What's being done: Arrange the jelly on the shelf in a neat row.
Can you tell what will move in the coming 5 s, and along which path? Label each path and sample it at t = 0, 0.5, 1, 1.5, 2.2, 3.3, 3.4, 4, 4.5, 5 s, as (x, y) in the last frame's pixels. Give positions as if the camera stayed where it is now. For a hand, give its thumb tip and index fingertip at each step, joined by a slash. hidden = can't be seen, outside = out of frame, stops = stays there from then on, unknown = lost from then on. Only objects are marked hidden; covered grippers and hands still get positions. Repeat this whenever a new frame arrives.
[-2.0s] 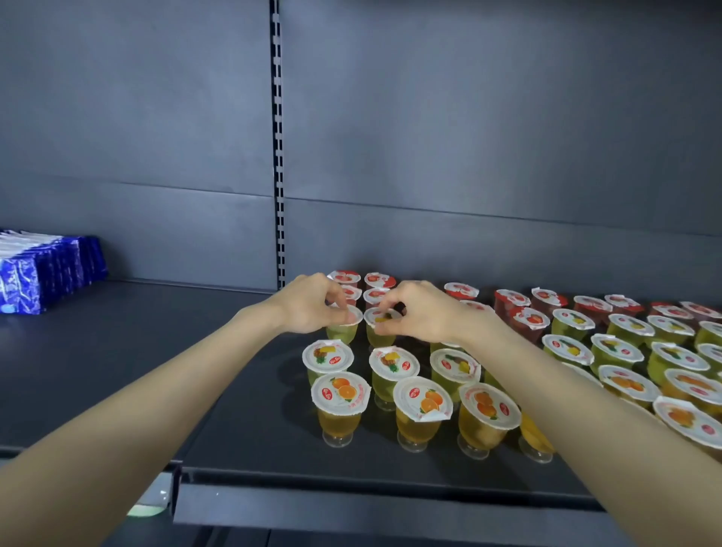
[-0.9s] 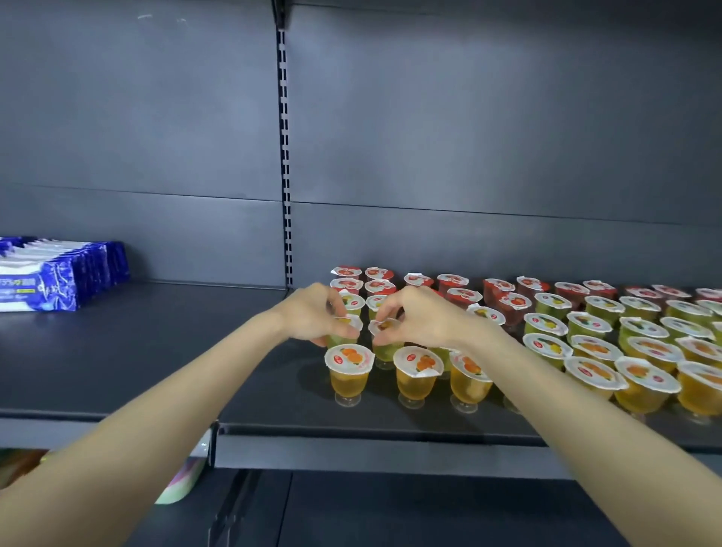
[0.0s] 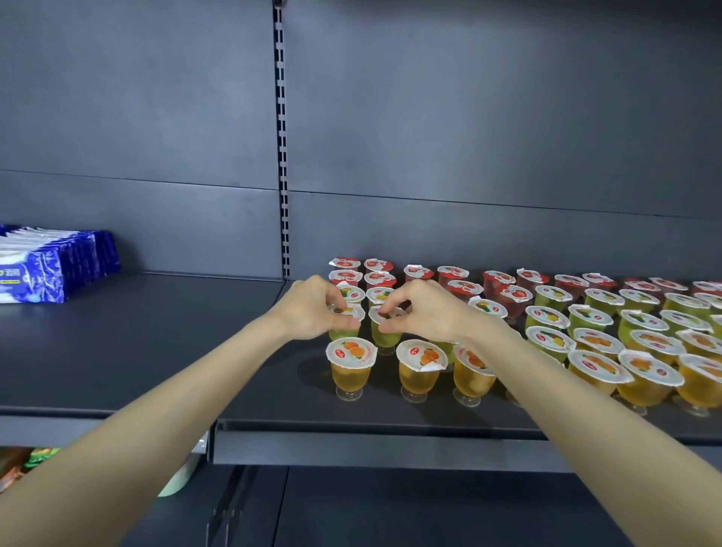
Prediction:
orange jelly cup: (351, 365) (351, 365) (351, 365) (345, 365) (346, 358) (337, 359) stops
orange jelly cup: (420, 368) (420, 368) (420, 368) (410, 367) (395, 358) stops
left hand: (362, 316)/(350, 304) (363, 316)/(348, 307) (369, 329)/(366, 315) (354, 381)/(361, 339) (353, 373)/(360, 330) (413, 329)/(402, 295) (426, 308)/(411, 275) (420, 256)/(413, 240) (432, 270)/(415, 266) (421, 270)/(412, 266)
right hand: (377, 319)/(373, 308) (376, 319)/(374, 310) (392, 331)/(387, 307) (412, 378)/(390, 342) (395, 370)/(380, 336) (474, 326)/(458, 293) (489, 307)/(474, 279) (465, 257)/(459, 239) (442, 272)/(448, 266) (436, 271)/(439, 264)

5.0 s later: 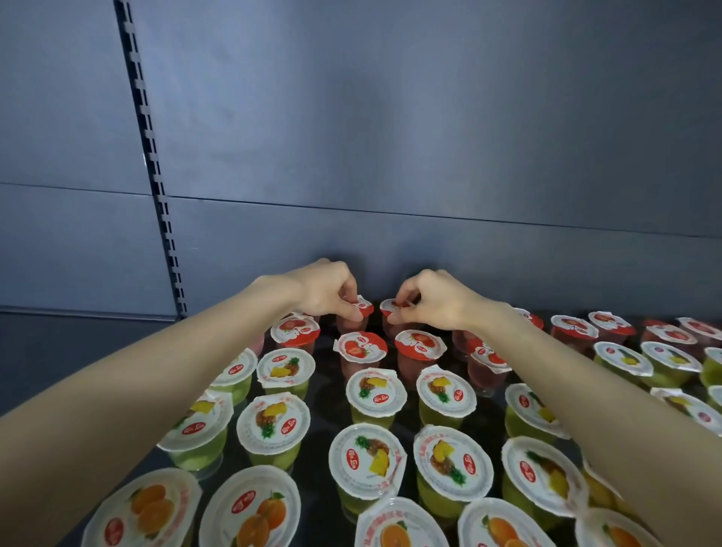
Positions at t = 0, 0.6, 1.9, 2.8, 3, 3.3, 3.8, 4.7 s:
red jelly cup: (419, 353) (419, 353) (416, 355) (401, 348) (400, 348) (399, 346) (398, 346) (400, 338)
left hand: (363, 313)/(354, 305) (362, 310)/(352, 305) (365, 359)/(377, 338) (364, 347)/(370, 334) (362, 348)/(368, 336) (362, 344)/(366, 333) (359, 343)/(362, 330) (410, 399)/(393, 380)
right hand: (385, 315)/(393, 302) (381, 312)/(388, 302) (406, 352)/(400, 329) (390, 346)/(391, 330) (390, 347)/(389, 330) (393, 340)/(390, 325) (391, 341)/(390, 326) (428, 389)/(424, 357)

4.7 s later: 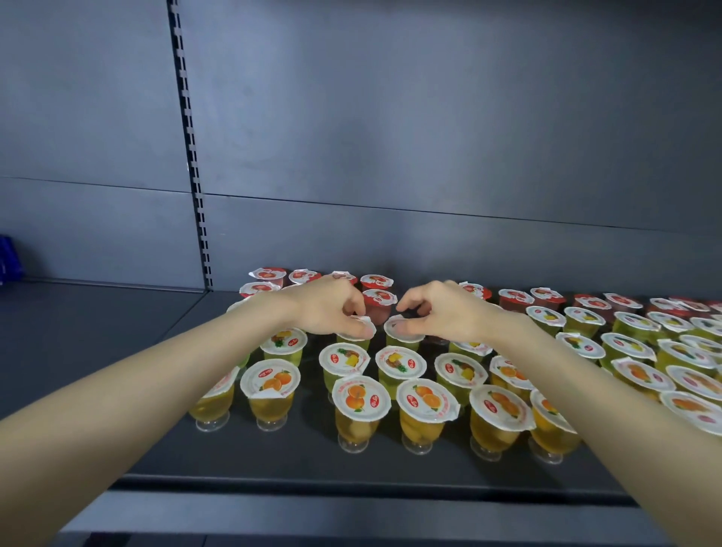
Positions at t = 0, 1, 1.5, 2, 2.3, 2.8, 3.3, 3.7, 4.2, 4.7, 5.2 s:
green pineapple jelly cup: (357, 332) (341, 325) stops
green pineapple jelly cup: (403, 333) (378, 326) stops
green pineapple jelly cup: (399, 368) (399, 368) (399, 368) (399, 368) (399, 368) (399, 368) (399, 368) (398, 369) (391, 362) (387, 360) (384, 360)
left hand: (377, 328)/(368, 321) (352, 321)/(356, 314) (350, 322)/(355, 311) (349, 319)/(355, 309) (349, 319)/(356, 308) (345, 299)/(348, 294) (349, 351)/(352, 335) (352, 364)/(361, 351) (352, 354)/(357, 339) (346, 353)/(353, 335) (348, 354)/(349, 339)
right hand: (389, 322)/(390, 306) (373, 320)/(370, 311) (375, 323)/(372, 311) (377, 323)/(372, 311) (376, 324)/(372, 311) (379, 318)/(376, 306) (386, 348)/(381, 321) (380, 368)/(375, 353) (377, 357)/(372, 343) (380, 356)/(370, 340) (379, 354)/(369, 337)

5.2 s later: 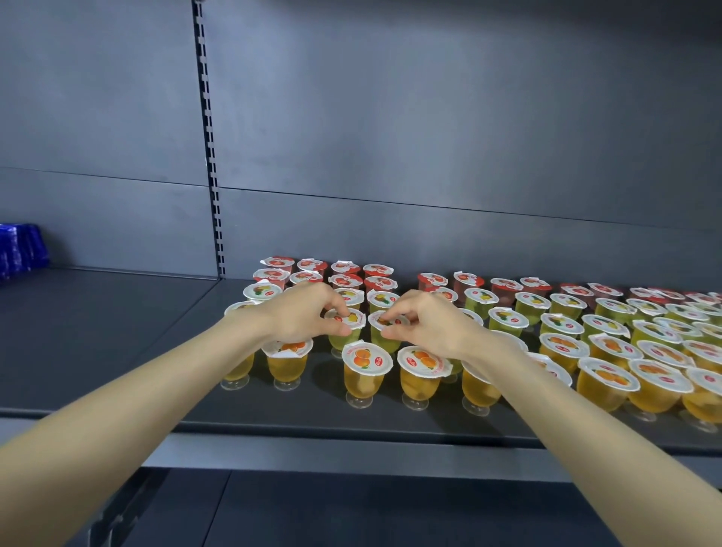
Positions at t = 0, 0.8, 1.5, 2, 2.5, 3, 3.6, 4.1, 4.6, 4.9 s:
orange jelly cup: (364, 371) (364, 371) (364, 371) (365, 370) (346, 360) (348, 355) (349, 354) (350, 353) (350, 356) (351, 361)
orange jelly cup: (421, 373) (421, 373) (421, 373) (420, 374) (401, 362) (393, 360) (393, 358) (392, 358) (393, 360) (396, 362)
left hand: (354, 324)/(354, 314) (359, 324)/(354, 314) (360, 299)/(361, 289) (382, 388)/(387, 340) (345, 375)/(352, 341) (342, 374)/(349, 338) (337, 382)/(342, 348) (337, 390)/(341, 353) (365, 370)/(360, 332) (371, 374)/(355, 338)
right hand: (381, 325)/(373, 312) (383, 325)/(372, 312) (389, 317)/(386, 306) (413, 386)/(402, 345) (400, 374)/(384, 337) (391, 370)/(375, 335) (394, 372)/(376, 336) (396, 373)/(378, 336) (396, 374)/(382, 338) (411, 377)/(395, 329)

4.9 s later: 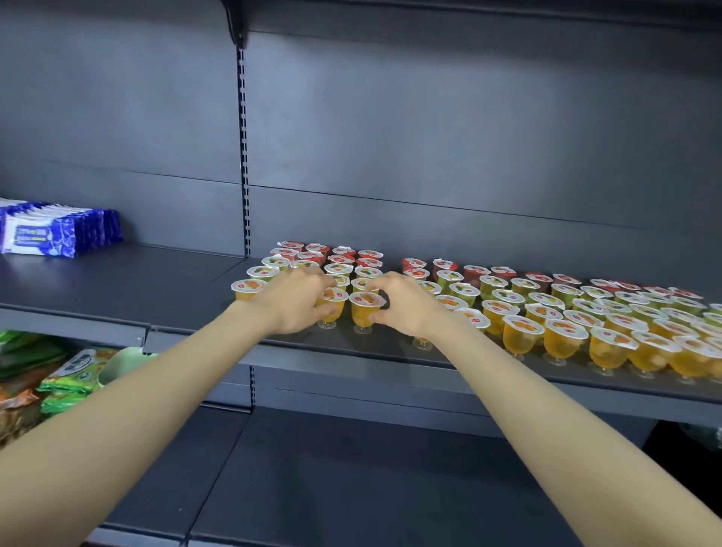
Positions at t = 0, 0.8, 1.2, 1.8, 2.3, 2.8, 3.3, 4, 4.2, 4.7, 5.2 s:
red jelly cup: (444, 266) (444, 266) (444, 266) (443, 263) (436, 263) (428, 263) stops
green pineapple jelly cup: (449, 279) (449, 279) (449, 279) (449, 279) (449, 279) (449, 279) (449, 279) (449, 279) (448, 278) (440, 279) (431, 276)
left hand: (339, 304)/(333, 284) (411, 239)/(413, 207) (420, 252)/(419, 227) (428, 261)/(415, 254) (414, 262)/(408, 256) (407, 260)/(404, 258) (410, 259)/(403, 256) (427, 260)/(419, 255) (431, 268)/(422, 263) (422, 272)/(419, 267) (411, 266)/(412, 262)
right hand: (369, 311)/(362, 281) (465, 246)/(462, 219) (465, 254)/(459, 233) (437, 264)/(439, 255) (431, 261)/(433, 259) (423, 260)/(422, 259) (425, 260)/(420, 258) (440, 257)/(436, 252) (440, 267)/(439, 262) (435, 273)/(434, 269) (428, 270)/(424, 267)

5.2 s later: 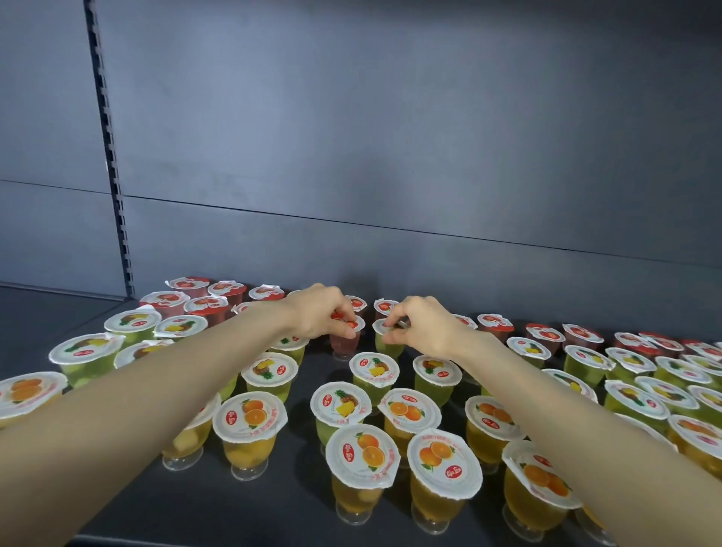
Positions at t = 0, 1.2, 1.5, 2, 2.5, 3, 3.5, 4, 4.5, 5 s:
green pineapple jelly cup: (373, 374) (373, 374) (373, 374) (373, 374) (376, 374) (352, 363) (344, 359) stops
green pineapple jelly cup: (437, 377) (437, 377) (437, 377) (437, 377) (433, 377) (407, 368) (388, 364) stops
left hand: (357, 326)/(361, 316) (358, 328)/(363, 316) (358, 329)/(360, 318) (379, 326)/(377, 320) (388, 372)/(395, 355) (364, 360)/(370, 347) (351, 356)/(359, 344) stops
right hand: (384, 330)/(380, 323) (383, 331)/(377, 323) (383, 331)/(379, 323) (409, 329)/(402, 311) (423, 367)/(417, 350) (400, 365)/(395, 350) (382, 360)/(376, 348) stops

